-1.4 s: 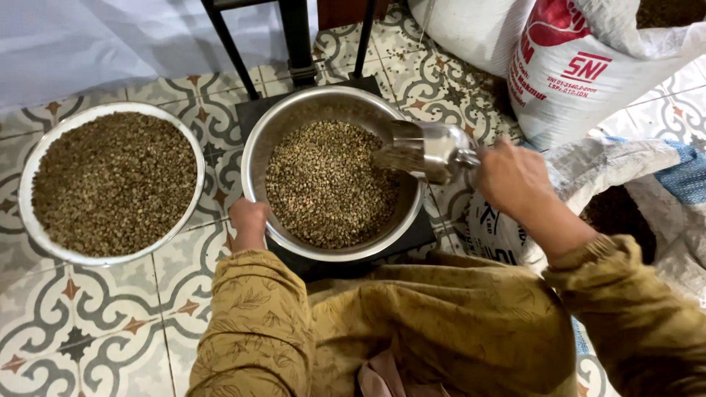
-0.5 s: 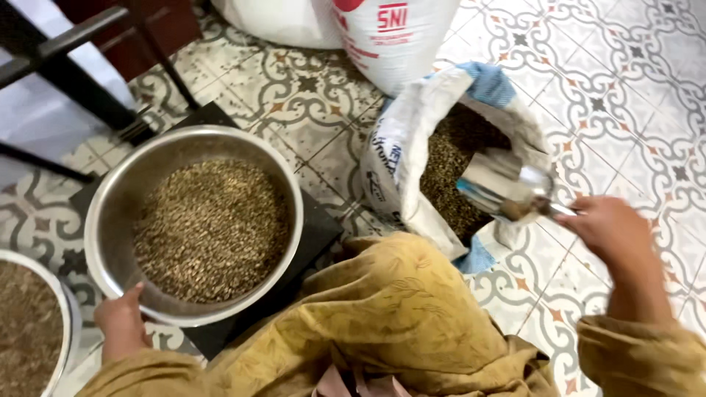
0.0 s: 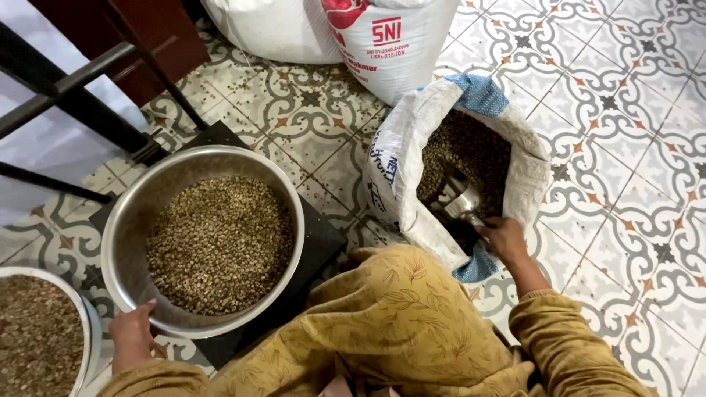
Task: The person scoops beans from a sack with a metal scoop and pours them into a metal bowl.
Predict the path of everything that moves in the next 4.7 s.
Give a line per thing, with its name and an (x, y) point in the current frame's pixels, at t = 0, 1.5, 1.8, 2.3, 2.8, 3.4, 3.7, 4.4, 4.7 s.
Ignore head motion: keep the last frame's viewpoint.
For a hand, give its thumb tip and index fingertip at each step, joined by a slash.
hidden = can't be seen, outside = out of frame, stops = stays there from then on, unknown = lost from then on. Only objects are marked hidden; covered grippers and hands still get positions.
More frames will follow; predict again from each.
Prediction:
metal scoop: (459, 200) (218, 221) (174, 173) (285, 135) (478, 217) (451, 203) (461, 194) (397, 184) (293, 203)
left hand: (158, 345)/(156, 300) (160, 286)/(152, 290) (146, 288)/(146, 289) (164, 283)/(156, 292) (156, 347)/(156, 301) (155, 338)/(153, 303) (145, 298)/(135, 317) (157, 289)/(150, 305) (154, 286)/(149, 296)
right hand: (478, 229)/(480, 235) (269, 216)/(273, 202) (235, 178)/(240, 162) (357, 174)/(358, 148) (514, 240)/(525, 250) (471, 238)/(470, 231) (483, 239)/(484, 232) (467, 212)/(459, 200) (343, 207)/(351, 189)

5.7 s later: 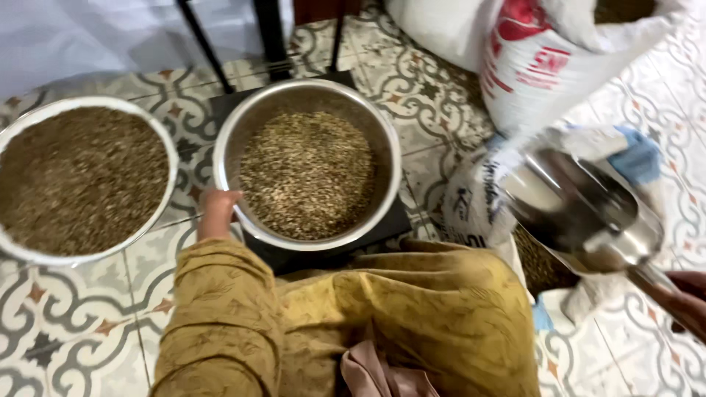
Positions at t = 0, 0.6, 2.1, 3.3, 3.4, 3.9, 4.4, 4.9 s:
metal scoop: (585, 215) (564, 278) (475, 198) (600, 226) (639, 246) (612, 256) (623, 223) (577, 216)
left hand: (243, 196)/(233, 199) (237, 198)/(215, 210) (248, 192)/(236, 197) (249, 189)/(240, 186) (249, 194)/(231, 199) (239, 194)/(224, 200) (218, 204)/(231, 197) (234, 193)/(212, 208)
right hand: (636, 266)/(632, 257) (581, 306)/(587, 326) (540, 241)/(538, 229) (676, 288)/(674, 274) outside (645, 264)/(654, 283) (648, 247)/(660, 268) (605, 230)/(610, 238)

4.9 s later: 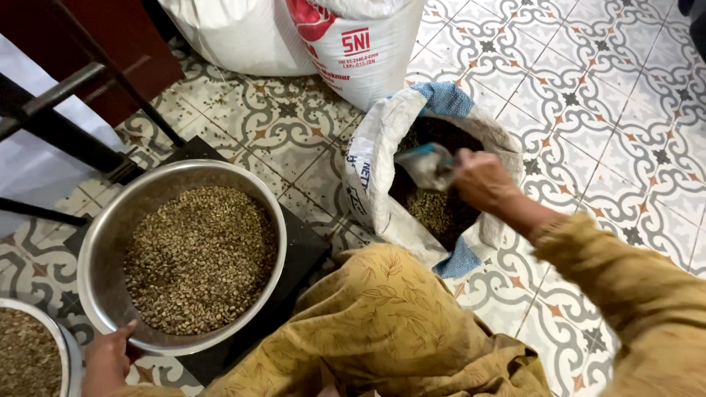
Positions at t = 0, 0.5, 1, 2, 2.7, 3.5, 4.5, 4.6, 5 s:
metal scoop: (428, 167) (470, 226) (448, 212) (267, 227) (141, 211) (457, 224) (448, 196) (431, 187) (240, 203)
left hand: (135, 318)/(121, 346) (137, 316)/(126, 343) (133, 317)/(116, 336) (142, 299)/(139, 310) (125, 306)/(122, 308) (135, 318)/(116, 330) (142, 312)/(138, 328) (136, 309)/(130, 317) (139, 310)/(135, 323)
right hand: (452, 166)/(461, 170) (509, 242)/(515, 253) (471, 254)/(467, 248) (320, 218)/(317, 198) (208, 205)/(189, 185) (489, 244)/(500, 260) (493, 241)/(491, 237) (485, 229)/(484, 222) (301, 205)/(303, 189)

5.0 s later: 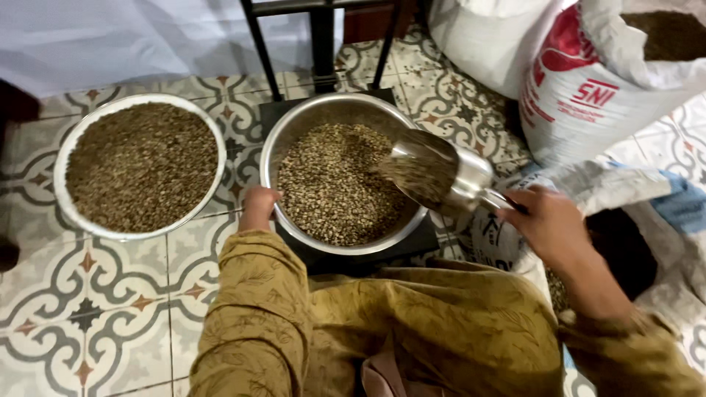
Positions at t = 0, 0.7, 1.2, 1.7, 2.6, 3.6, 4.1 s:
metal scoop: (443, 175) (525, 157) (607, 324) (576, 303) (519, 221) (404, 125) (585, 201)
left hand: (283, 196)/(272, 202) (280, 192)/(270, 197) (273, 196)/(258, 204) (269, 198)/(253, 201) (280, 192)/(262, 195) (276, 186)/(266, 185) (277, 188)/(267, 190)
right hand: (500, 212)/(503, 200) (567, 232)/(578, 204) (644, 380)/(642, 377) (574, 345)/(579, 340) (584, 283)/(578, 266) (443, 152)/(447, 145) (624, 247)/(625, 238)

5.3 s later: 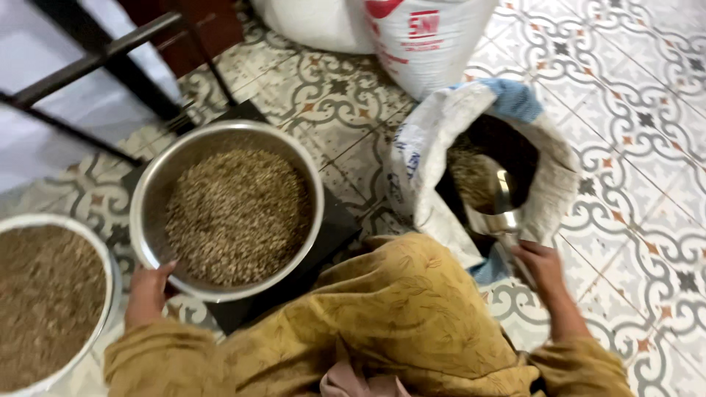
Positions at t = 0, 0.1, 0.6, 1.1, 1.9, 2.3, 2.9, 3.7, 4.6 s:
metal scoop: (488, 198) (502, 196) (372, 182) (289, 188) (512, 191) (477, 195) (510, 183) (305, 186) (464, 166)
left hand: (174, 258)/(166, 266) (178, 259)/(165, 273) (178, 249)/(165, 255) (168, 252)/(157, 261) (176, 251)/(166, 263) (177, 255)/(169, 269) (176, 253)/(167, 267) (167, 255)/(155, 261) (161, 268)/(158, 267)
right hand: (513, 250)/(516, 243) (532, 249)/(532, 241) (448, 204)/(442, 191) (333, 174)/(334, 165) (565, 225)/(576, 217) (494, 234)/(494, 236) (547, 244)/(546, 234) (357, 177)/(354, 169) (519, 209)/(516, 195)

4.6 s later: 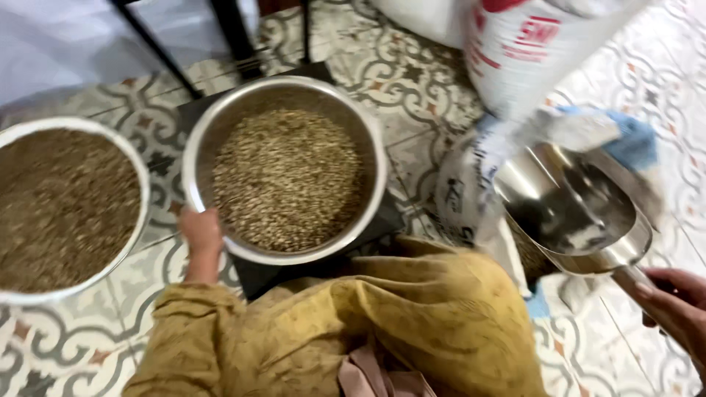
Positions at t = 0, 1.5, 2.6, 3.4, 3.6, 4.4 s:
metal scoop: (576, 213) (593, 245) (416, 124) (552, 169) (590, 237) (550, 235)
left hand: (208, 218)/(205, 216) (220, 212)/(208, 214) (222, 206)/(209, 207) (217, 206)/(210, 206) stops
right hand: (636, 281)/(630, 262) (600, 320)/(598, 306) (469, 169)/(484, 157) (588, 242)/(593, 227) (637, 295)/(626, 295) (549, 279)/(554, 294)

